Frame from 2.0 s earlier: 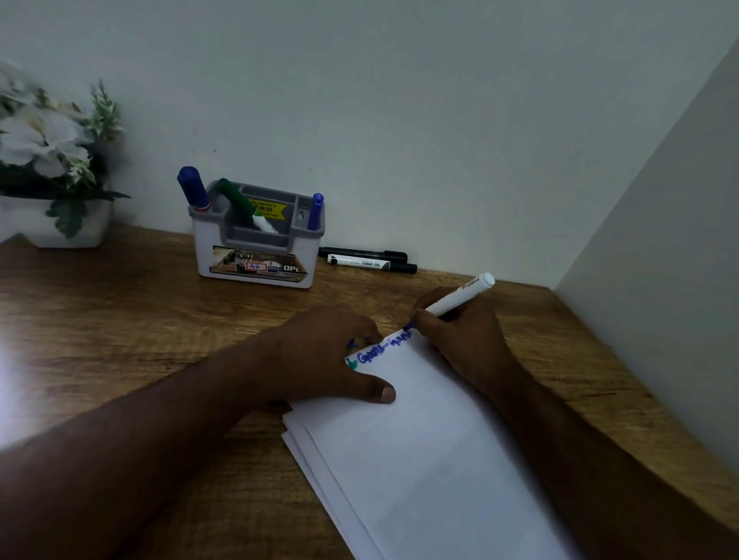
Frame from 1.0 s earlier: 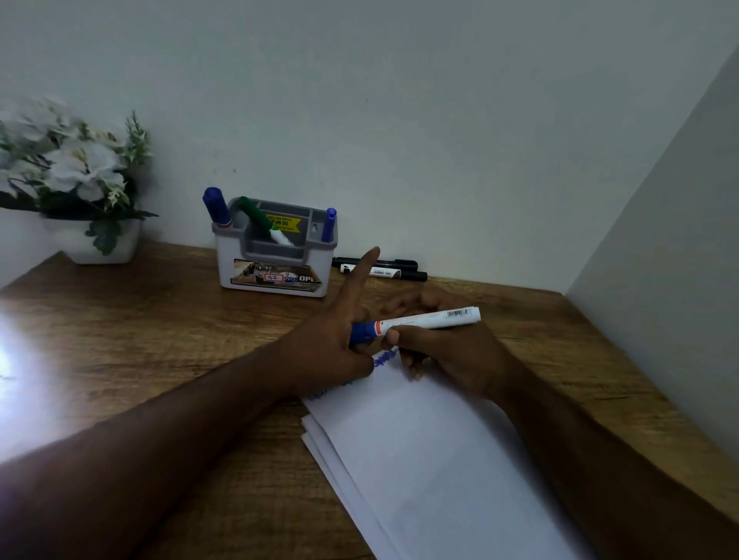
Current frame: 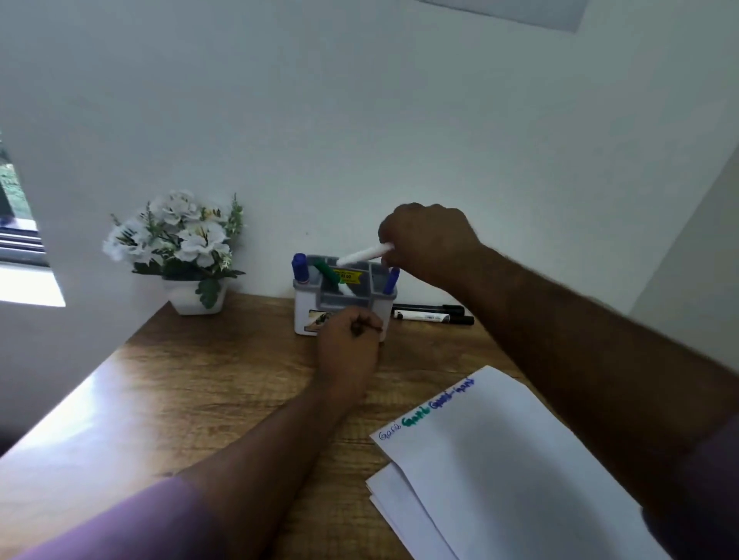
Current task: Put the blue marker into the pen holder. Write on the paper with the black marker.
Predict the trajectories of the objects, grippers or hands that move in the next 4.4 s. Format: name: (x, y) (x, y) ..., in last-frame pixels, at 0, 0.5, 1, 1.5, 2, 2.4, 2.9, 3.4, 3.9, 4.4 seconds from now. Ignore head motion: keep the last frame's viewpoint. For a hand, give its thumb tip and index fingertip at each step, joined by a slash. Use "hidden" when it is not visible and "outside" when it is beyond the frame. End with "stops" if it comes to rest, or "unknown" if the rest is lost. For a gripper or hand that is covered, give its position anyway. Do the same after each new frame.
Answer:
white marker with blue cap: (376, 251) (365, 274) (354, 279) stops
white marker with black cap: (433, 316) (433, 316) (433, 316) (449, 334) (473, 344) (498, 345) (483, 349) (476, 346) (472, 349) (560, 311)
left hand: (369, 325)/(382, 320) (378, 332)/(390, 325) (375, 336)/(391, 330) (396, 340)/(406, 335) (438, 354)/(451, 332) (447, 354)/(463, 335) (442, 355)/(445, 348) (433, 347)/(449, 336) (450, 353)/(459, 339) (477, 436)/(463, 373)
right hand: (387, 253)/(389, 243) (340, 248)/(335, 239) (422, 226)/(415, 231) (447, 335)/(447, 319) (441, 352)/(437, 346) (455, 339)/(469, 353) (448, 342)/(452, 346) (441, 335)/(456, 344) (450, 327)/(448, 349) (527, 296)/(528, 302)

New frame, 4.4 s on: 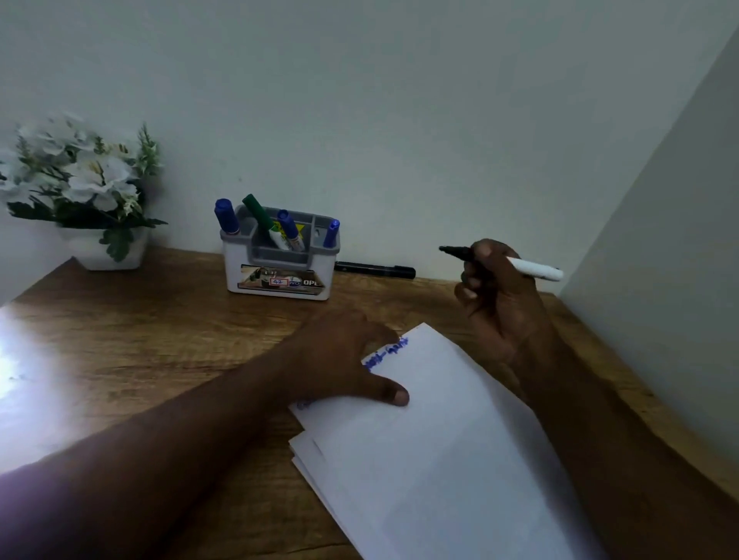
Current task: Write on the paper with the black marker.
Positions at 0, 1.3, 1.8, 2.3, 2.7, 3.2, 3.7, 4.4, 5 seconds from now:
white marker with black cap: (503, 263) (453, 304) (458, 302) (462, 298) (467, 296) (457, 303) (467, 297) (437, 292) (410, 310)
left hand: (413, 391)/(406, 329) (408, 394)/(405, 331) (409, 395)/(404, 330) (408, 394)/(404, 332) (409, 394)/(403, 331) (409, 393)/(403, 331) (407, 394)/(402, 335) (392, 354)/(368, 242) (385, 338)/(370, 238)
right hand: (472, 248)/(473, 254) (423, 311)/(427, 324) (429, 309)/(431, 322) (434, 306)/(436, 320) (439, 302)/(443, 318) (427, 308)/(431, 324) (436, 300)/(437, 317) (409, 298)/(405, 296) (390, 323)/(383, 311)

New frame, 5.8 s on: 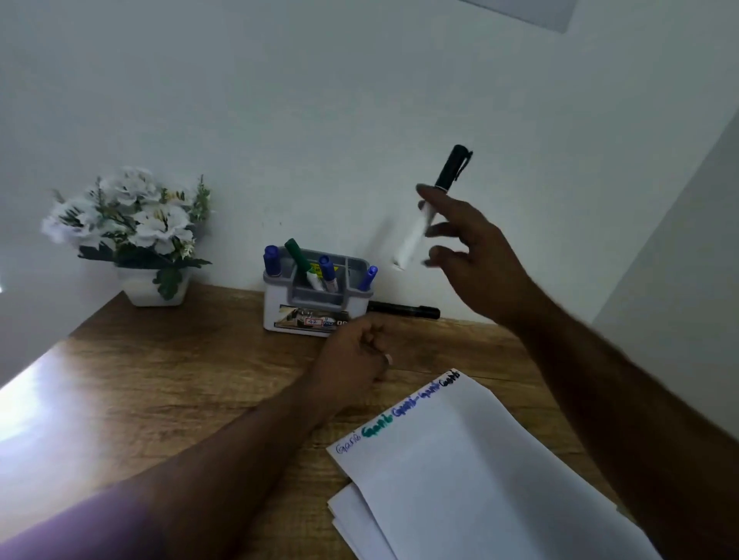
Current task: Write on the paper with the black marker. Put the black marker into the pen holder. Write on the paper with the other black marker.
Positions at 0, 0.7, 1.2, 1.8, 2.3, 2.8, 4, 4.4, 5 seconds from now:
white marker with black cap: (432, 207) (356, 280) stops
all-black marker: (403, 309) (403, 309) (412, 327) (454, 333) (493, 356) (405, 392) (386, 404) (390, 404) (393, 396)
left hand: (391, 357)/(395, 327) (382, 364)/(396, 349) (383, 362)/(399, 348) (411, 350)/(416, 344) (362, 312)/(377, 304) (336, 447)/(310, 436) (325, 442)/(327, 433) stops
right hand: (433, 253)/(417, 195) (400, 248)/(374, 233) (421, 327)/(418, 315) (424, 325)/(417, 340) (449, 330)/(434, 345) (361, 420)/(360, 429) (341, 434)/(346, 442) (345, 431)/(349, 440) (349, 421)/(356, 431)

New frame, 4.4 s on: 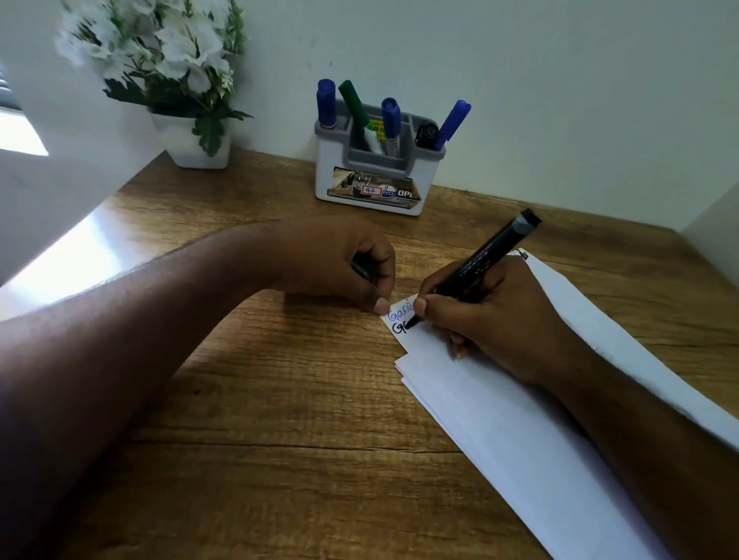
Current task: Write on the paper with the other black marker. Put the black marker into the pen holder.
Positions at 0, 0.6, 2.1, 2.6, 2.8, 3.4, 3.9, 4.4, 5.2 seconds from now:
all-black marker: (475, 268) (479, 260) (517, 254) (489, 260) (471, 273) (462, 272) (422, 132) outside (340, 97)
left hand: (389, 308)/(392, 299) (390, 308)/(394, 299) (400, 306)/(383, 294) (432, 197)/(420, 270) (435, 200)/(410, 271) (431, 198)/(428, 252) (352, 120)/(372, 181) (307, 159)/(295, 115) (356, 193)/(364, 183)
right hand: (414, 298)/(418, 307) (418, 289)/(426, 299) (450, 254)/(445, 258) (457, 263)/(463, 245) (436, 279)/(428, 254) (402, 277)/(409, 255) (403, 194)/(389, 170) outside (385, 78)/(374, 74)

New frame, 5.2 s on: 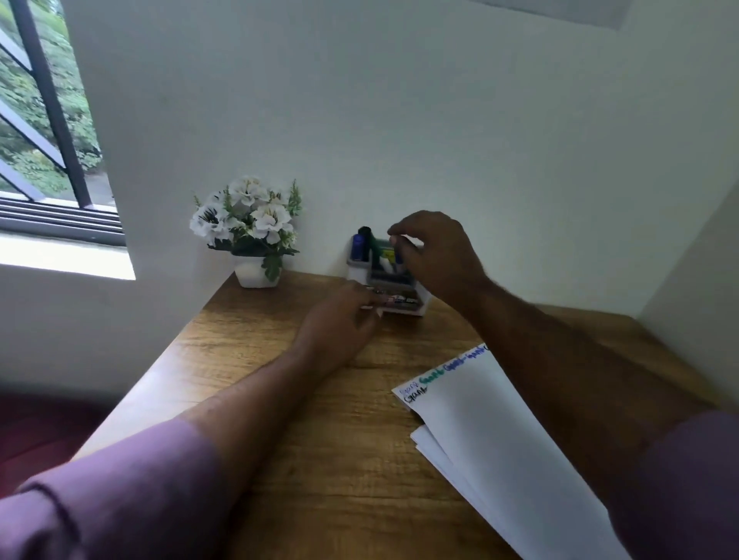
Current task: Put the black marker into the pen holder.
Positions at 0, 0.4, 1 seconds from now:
left hand: (381, 308)/(386, 299) (405, 344)/(406, 332) (420, 348)/(417, 312)
right hand: (399, 238)/(391, 233) (425, 334)/(423, 341) (423, 322)/(422, 327)

